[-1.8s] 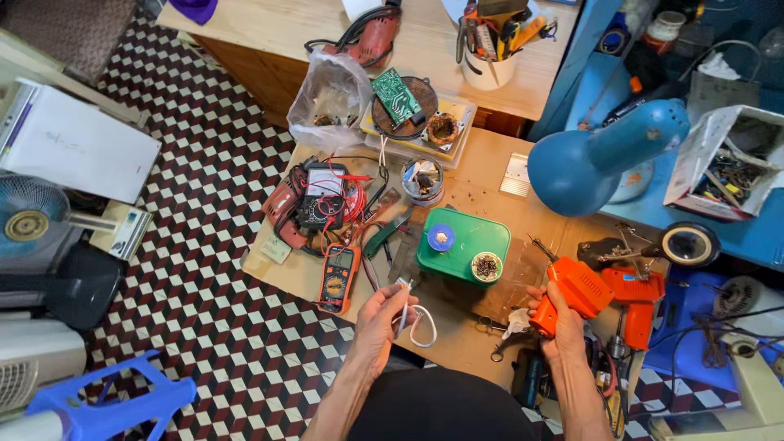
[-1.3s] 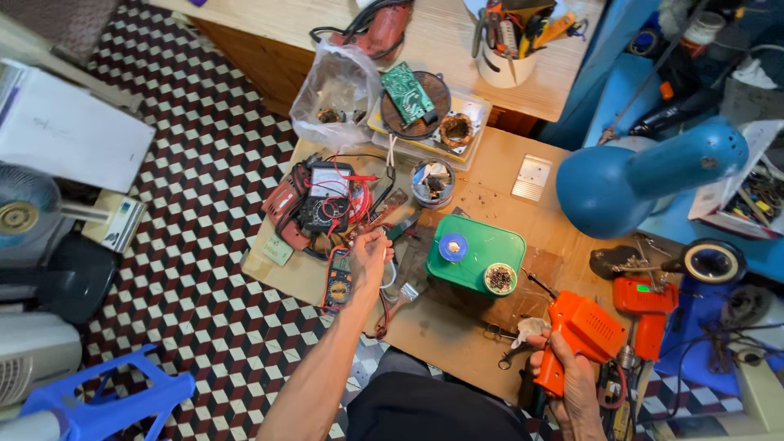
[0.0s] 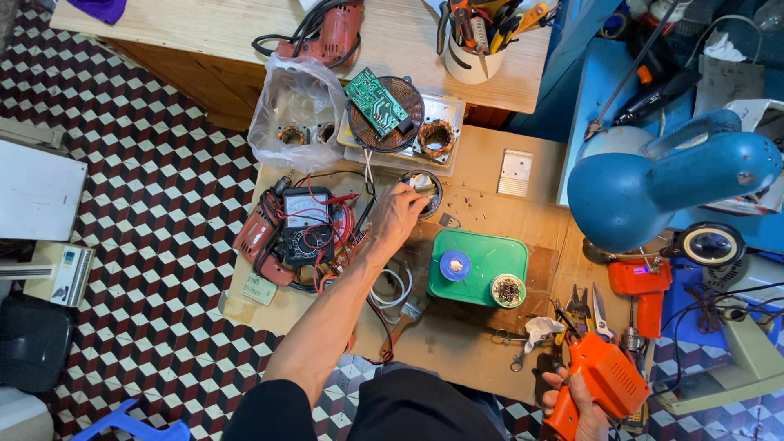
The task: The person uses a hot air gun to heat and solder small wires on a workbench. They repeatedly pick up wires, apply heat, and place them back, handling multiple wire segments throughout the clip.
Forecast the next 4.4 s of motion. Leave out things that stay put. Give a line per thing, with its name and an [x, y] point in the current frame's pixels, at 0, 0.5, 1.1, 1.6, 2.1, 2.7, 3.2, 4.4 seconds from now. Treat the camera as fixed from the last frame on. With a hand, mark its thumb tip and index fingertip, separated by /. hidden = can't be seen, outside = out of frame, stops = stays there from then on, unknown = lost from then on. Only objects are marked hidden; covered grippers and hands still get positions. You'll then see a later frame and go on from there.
orange soldering gun: [605, 376] [603, 377] [602, 380] [606, 375] [594, 317] [566, 295] [554, 291] [554, 291]
short white cable: [391, 287] [391, 287] [391, 287] [391, 287] [391, 287] [391, 287] [402, 289] [416, 309]
left hand: [426, 200]/[420, 198] [418, 192]/[415, 189] [411, 194]/[415, 199] [421, 207]/[420, 204] [407, 235]/[397, 208] [438, 322]/[420, 294] [399, 281]/[399, 270] [411, 315]/[412, 305]
right hand: [576, 378]/[568, 372] [575, 377]/[565, 373] [573, 381]/[563, 378] [576, 379]/[565, 375] [573, 311]/[559, 307] [532, 314]/[533, 317] [521, 381]/[526, 371] [487, 366]/[478, 357]

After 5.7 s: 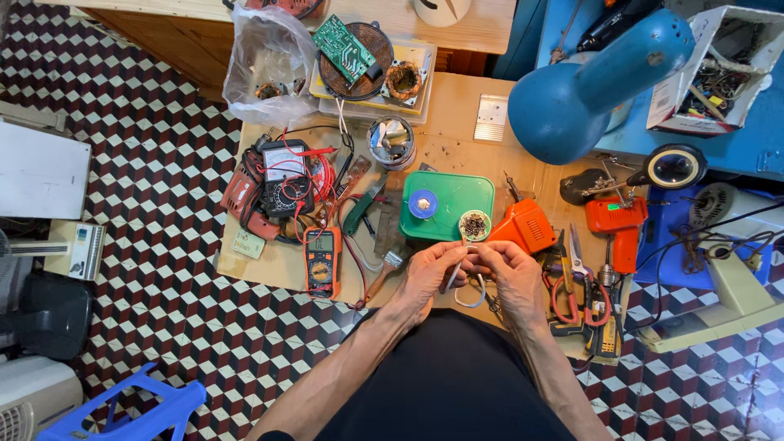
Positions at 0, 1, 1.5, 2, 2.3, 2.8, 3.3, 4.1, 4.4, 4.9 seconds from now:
short white cable: [467, 284] [479, 293] [474, 286] [453, 273] [455, 281] [459, 280] [454, 273] [453, 285] stops
left hand: [460, 247]/[470, 249] [471, 256]/[479, 256] [471, 260]/[473, 257] [462, 250]/[457, 247] [462, 250]/[455, 246] [468, 259]/[468, 257] [459, 249]/[462, 254] [460, 252]/[463, 258] [464, 258]/[464, 259] [464, 250]/[465, 262]
right hand: [486, 247]/[479, 247] [491, 259]/[486, 249] [487, 260]/[480, 258] [488, 255]/[479, 261] [470, 269]/[479, 252] [478, 264]/[481, 259] [485, 262]/[484, 262] [470, 261]/[474, 251] [481, 259]/[477, 267] [473, 267]/[483, 253]

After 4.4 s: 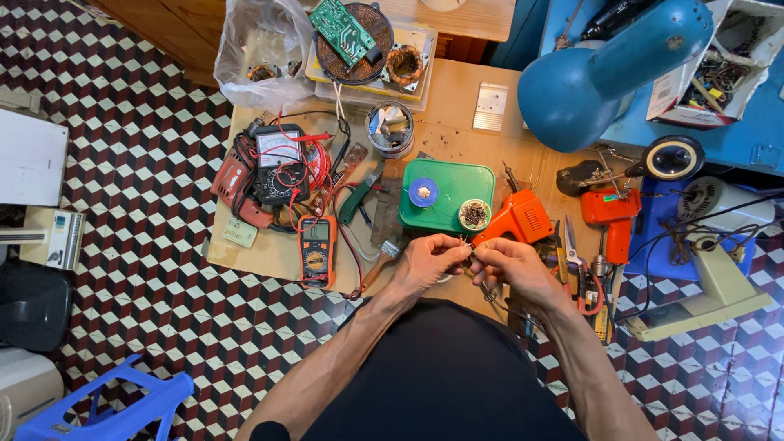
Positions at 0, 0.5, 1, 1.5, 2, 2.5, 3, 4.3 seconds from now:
orange soldering gun: [523, 217] [523, 217] [523, 217] [523, 217] [523, 217] [523, 217] [523, 217] [586, 256]
short white cable: [448, 271] [451, 276] [449, 279] [450, 276] [447, 275] [466, 269] [476, 252] [461, 240]
left hand: [465, 248]/[464, 249] [466, 240]/[466, 253] [465, 242]/[465, 252] [466, 240]/[465, 246] [465, 242]/[463, 246] [464, 253]/[462, 255] [460, 234]/[462, 239] [465, 232]/[462, 231]
right hand: [482, 250]/[477, 257] [475, 258]/[485, 243] [476, 254]/[478, 246] [478, 258]/[486, 241] [475, 254]/[474, 248] [490, 253]/[486, 256] [508, 226]/[503, 230] [549, 274]/[556, 256]

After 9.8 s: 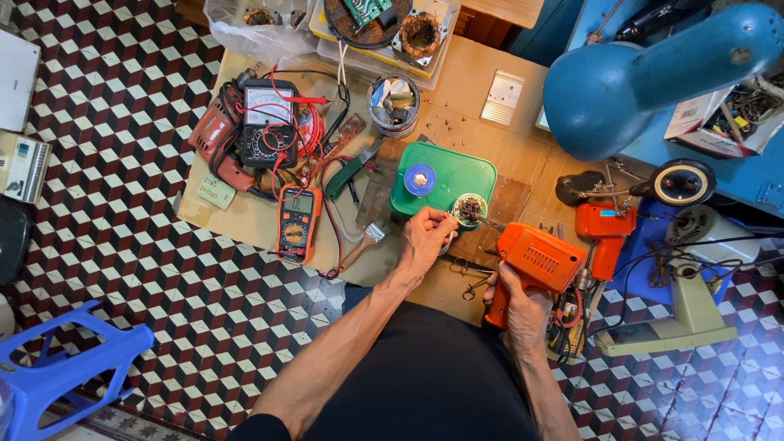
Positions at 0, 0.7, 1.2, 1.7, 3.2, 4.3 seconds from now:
orange soldering gun: [539, 258] [544, 259] [544, 262] [542, 261] [511, 227] [512, 230]
short white cable: [448, 227] [448, 235] [448, 235] [450, 233] [452, 264] [465, 282]
left hand: [454, 219]/[448, 219] [455, 220]/[448, 220] [455, 219]/[449, 220] [456, 219]/[452, 219] [448, 245]/[452, 246] [468, 251]/[466, 256]
right hand: [504, 267]/[503, 260] [511, 267]/[508, 262] [507, 270]/[506, 264] [506, 270]/[505, 262] [482, 239]/[486, 244] [486, 255]/[487, 238]

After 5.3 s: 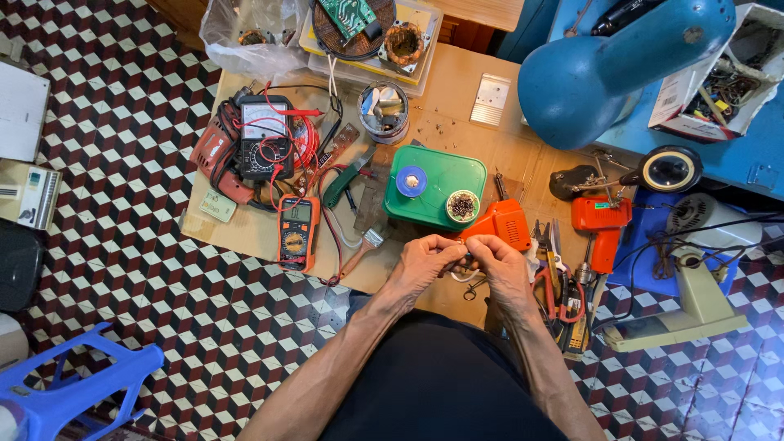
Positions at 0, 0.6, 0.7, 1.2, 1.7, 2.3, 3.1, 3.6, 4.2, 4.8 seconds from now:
orange soldering gun: [506, 225] [506, 225] [506, 223] [549, 218] [544, 236] [529, 234] stops
short white cable: [464, 268] [447, 250] [446, 247] [440, 242] stops
left hand: [461, 248]/[460, 249] [438, 234]/[437, 232] [437, 234]/[436, 232] [437, 223]/[434, 224] [447, 219]/[443, 220] stops
right hand: [472, 241]/[464, 243] [488, 249]/[483, 250] [484, 241]/[480, 242] [521, 237]/[516, 238] [504, 260]/[507, 256] [495, 261]/[499, 253] stops

